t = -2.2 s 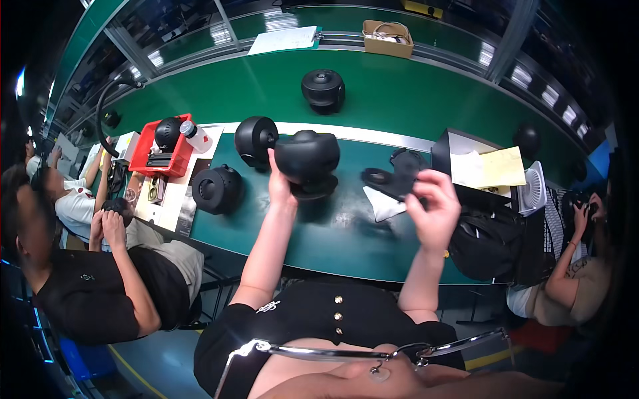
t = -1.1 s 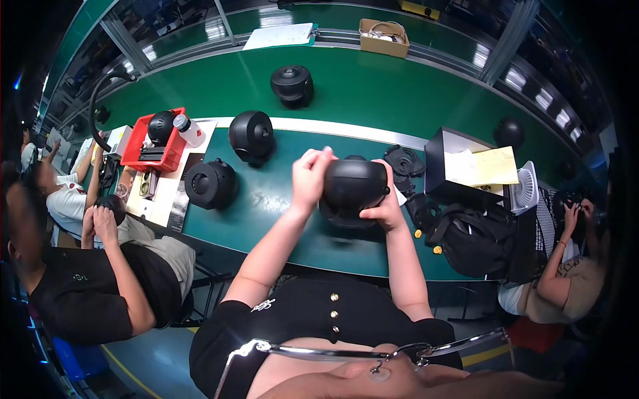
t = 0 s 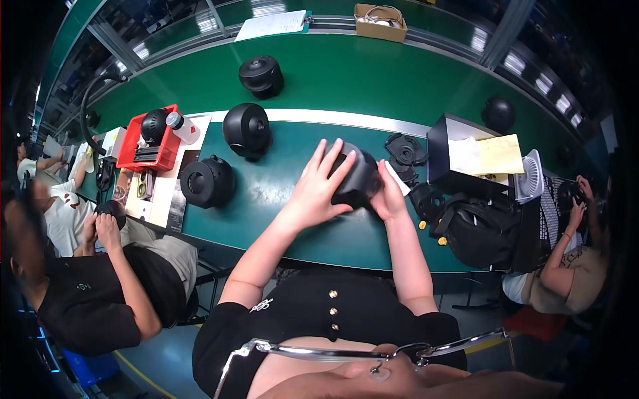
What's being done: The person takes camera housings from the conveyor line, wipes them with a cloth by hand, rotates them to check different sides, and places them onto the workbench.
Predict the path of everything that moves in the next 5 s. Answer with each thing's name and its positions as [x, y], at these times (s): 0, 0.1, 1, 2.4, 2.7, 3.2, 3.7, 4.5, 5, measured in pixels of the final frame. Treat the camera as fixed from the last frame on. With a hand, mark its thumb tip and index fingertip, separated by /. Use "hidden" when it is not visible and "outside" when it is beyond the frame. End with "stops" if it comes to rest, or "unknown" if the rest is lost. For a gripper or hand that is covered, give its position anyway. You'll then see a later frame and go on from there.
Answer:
black round camera housing: [354, 178] [349, 177] [349, 164] [328, 166] [300, 167] [311, 158] [367, 79] [337, 73] [337, 73]
black round camera housing: [247, 130] [247, 130] [247, 130] [247, 130] [247, 130] [247, 130] [261, 131] [305, 151] [304, 150]
white wiping cloth: [397, 180] [397, 180] [367, 147] [382, 205] stops
left hand: [349, 204]/[350, 148] [343, 205]/[343, 149] [364, 199]/[345, 149] [352, 199]/[329, 183] [351, 203]/[313, 145] [287, 140]/[297, 139] [257, 135]/[236, 136] [263, 143]/[288, 138] [264, 144]/[292, 132]
right hand: [383, 161]/[363, 156] [380, 161]/[361, 158] [374, 159]/[374, 140] [370, 183]/[371, 149] [358, 182]/[364, 143] [352, 168]/[356, 128] [371, 92]/[372, 67] [331, 154]/[337, 148] [343, 152]/[351, 152]

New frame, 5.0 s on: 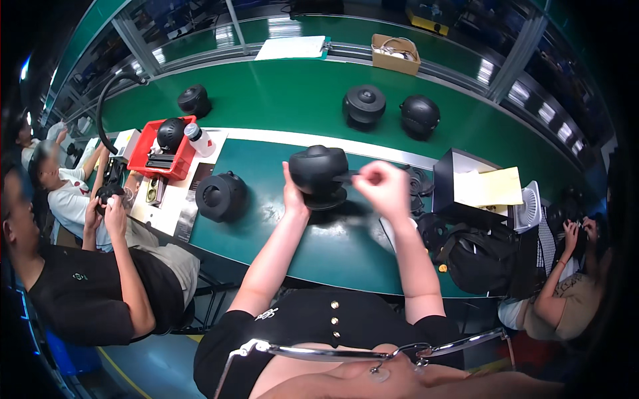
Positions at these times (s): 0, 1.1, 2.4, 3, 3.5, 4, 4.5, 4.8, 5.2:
black round camera housing: [318, 175] [337, 165] [322, 167] [327, 179] [326, 191] [352, 169] [407, 125] [392, 113] [392, 113]
black round camera housing: [419, 116] [419, 116] [419, 116] [419, 116] [419, 116] [419, 116] [419, 116] [288, 95] [286, 105]
white wiping cloth: [389, 232] [389, 232] [383, 202] [356, 198] [346, 236] stops
left hand: [282, 165]/[309, 156] [310, 174]/[311, 159] [334, 194]/[299, 162] [350, 210]/[317, 166] [347, 235]/[315, 167] [331, 193]/[325, 174] [337, 192]/[333, 176] [336, 189]/[334, 175] [293, 166]/[319, 163]
right hand: [358, 179]/[366, 180] [352, 188]/[358, 151] [395, 196]/[391, 187] [343, 226]/[343, 216] [384, 193]/[364, 183] [406, 164]/[383, 156] [411, 123]/[428, 106] [303, 116]/[313, 78] [300, 123]/[312, 84]

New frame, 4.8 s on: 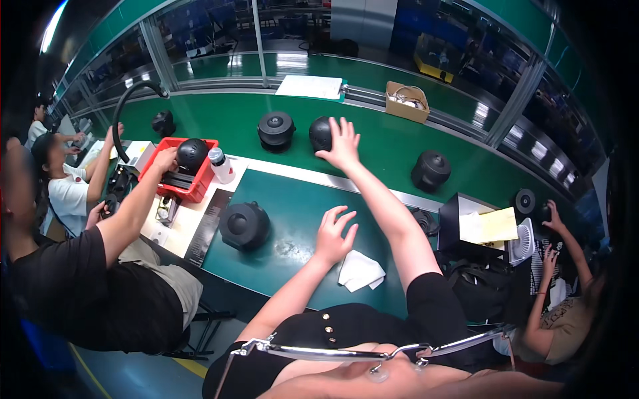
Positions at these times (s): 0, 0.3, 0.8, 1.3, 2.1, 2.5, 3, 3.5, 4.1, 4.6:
black round camera housing: [324, 135] [332, 145] [395, 207] [368, 204] [390, 202] [407, 201] [385, 200] [383, 206] [373, 210] [378, 213]
white wiping cloth: [360, 271] [360, 271] [360, 271] [360, 271] [360, 271] [360, 271] [360, 271] [360, 271] [363, 259] [353, 230]
left hand: [355, 227]/[354, 214] [312, 202]/[336, 202] [330, 213]/[343, 198] [316, 216]/[321, 193] [317, 218]/[327, 195] [319, 217]/[346, 201] [361, 243]/[345, 203] [360, 241]/[346, 202] [356, 233]/[351, 212] [355, 234]/[349, 210]
right hand: [322, 155]/[335, 120] [321, 161]/[337, 126] [362, 235]/[384, 184] [380, 197]/[372, 192] [376, 214]/[380, 211] [374, 218]/[372, 185] [377, 208]/[363, 194] [377, 208]/[365, 195] [375, 260]/[370, 254] [359, 244]/[350, 235]

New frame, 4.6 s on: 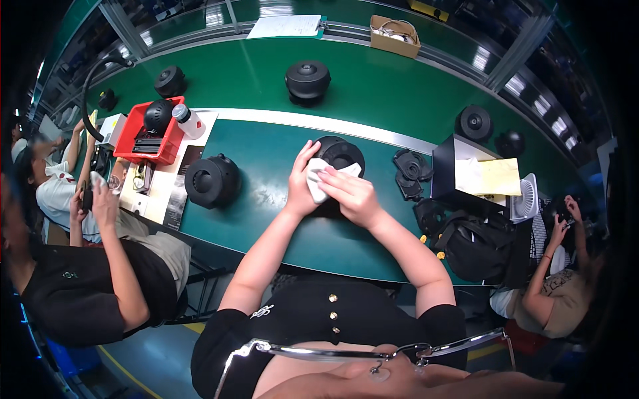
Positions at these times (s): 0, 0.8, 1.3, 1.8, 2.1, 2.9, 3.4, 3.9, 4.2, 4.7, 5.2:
black round camera housing: [337, 163] [337, 156] [351, 159] [335, 156] [357, 166] [345, 174] [344, 176] [346, 179] [354, 176] [361, 172] [396, 131]
white wiping cloth: [326, 179] [367, 197] [394, 197] stops
left hand: [334, 180]/[325, 154] [337, 179]/[324, 158] [342, 188]/[332, 167] [346, 190]/[318, 159] [356, 214]/[329, 167] [350, 195]/[328, 184] [308, 167]/[315, 188] [300, 161]/[314, 173] [350, 201]/[337, 152] [352, 201]/[335, 162] [334, 177]/[315, 147]
right hand: [337, 193]/[326, 183] [383, 208]/[369, 200] [360, 158]/[360, 156] [364, 177]/[371, 156] [378, 184]/[363, 159] [350, 196]/[364, 160] [347, 205]/[362, 163] [374, 190]/[364, 159] [390, 168]/[360, 164] [348, 209]/[377, 155] [408, 154]/[425, 121]

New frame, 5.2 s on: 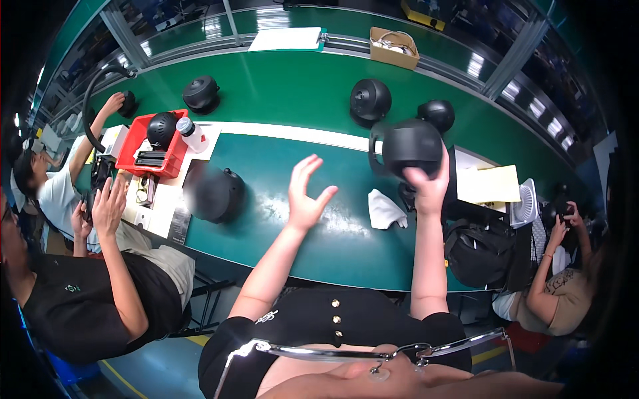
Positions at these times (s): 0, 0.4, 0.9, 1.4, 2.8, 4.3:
black round camera housing: [407, 150] [297, 82] [180, 87] stops
black round camera housing: [369, 101] [369, 101] [347, 98] [339, 193] [329, 185] [361, 181]
left hand: [340, 191]/[322, 162] [341, 189]/[339, 176] [337, 180]/[329, 164] [302, 179]/[317, 164] [282, 168]/[314, 163] [362, 213]/[324, 150]
right hand: [412, 168]/[428, 135] [308, 102]/[300, 70] [348, 102]/[370, 78] [363, 160]/[346, 166] [378, 196]/[382, 186] [384, 176]/[360, 160]

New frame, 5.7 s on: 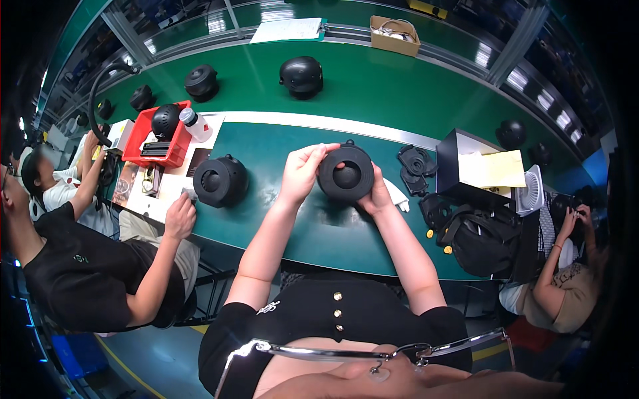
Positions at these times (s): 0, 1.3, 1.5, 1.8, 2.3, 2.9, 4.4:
black round camera housing: [345, 174] [413, 85] stops
black round camera housing: [301, 76] [317, 100] [347, 134] [348, 140] [324, 140] [316, 143] [348, 128]
flat black foam pad: hidden hidden hidden hidden hidden [361, 130] [411, 160]
left hand: [323, 146]/[339, 147] [293, 104]/[307, 101] [317, 119]/[335, 121] [307, 118]/[330, 119] [289, 121]/[316, 118] [284, 125]/[312, 117] [324, 137]/[314, 113]
right hand: [373, 161]/[348, 154] [367, 102]/[371, 92] [366, 115]/[354, 107] [372, 127]/[370, 112] [374, 129]/[366, 130] [383, 130]/[384, 126] [384, 124]/[356, 118]

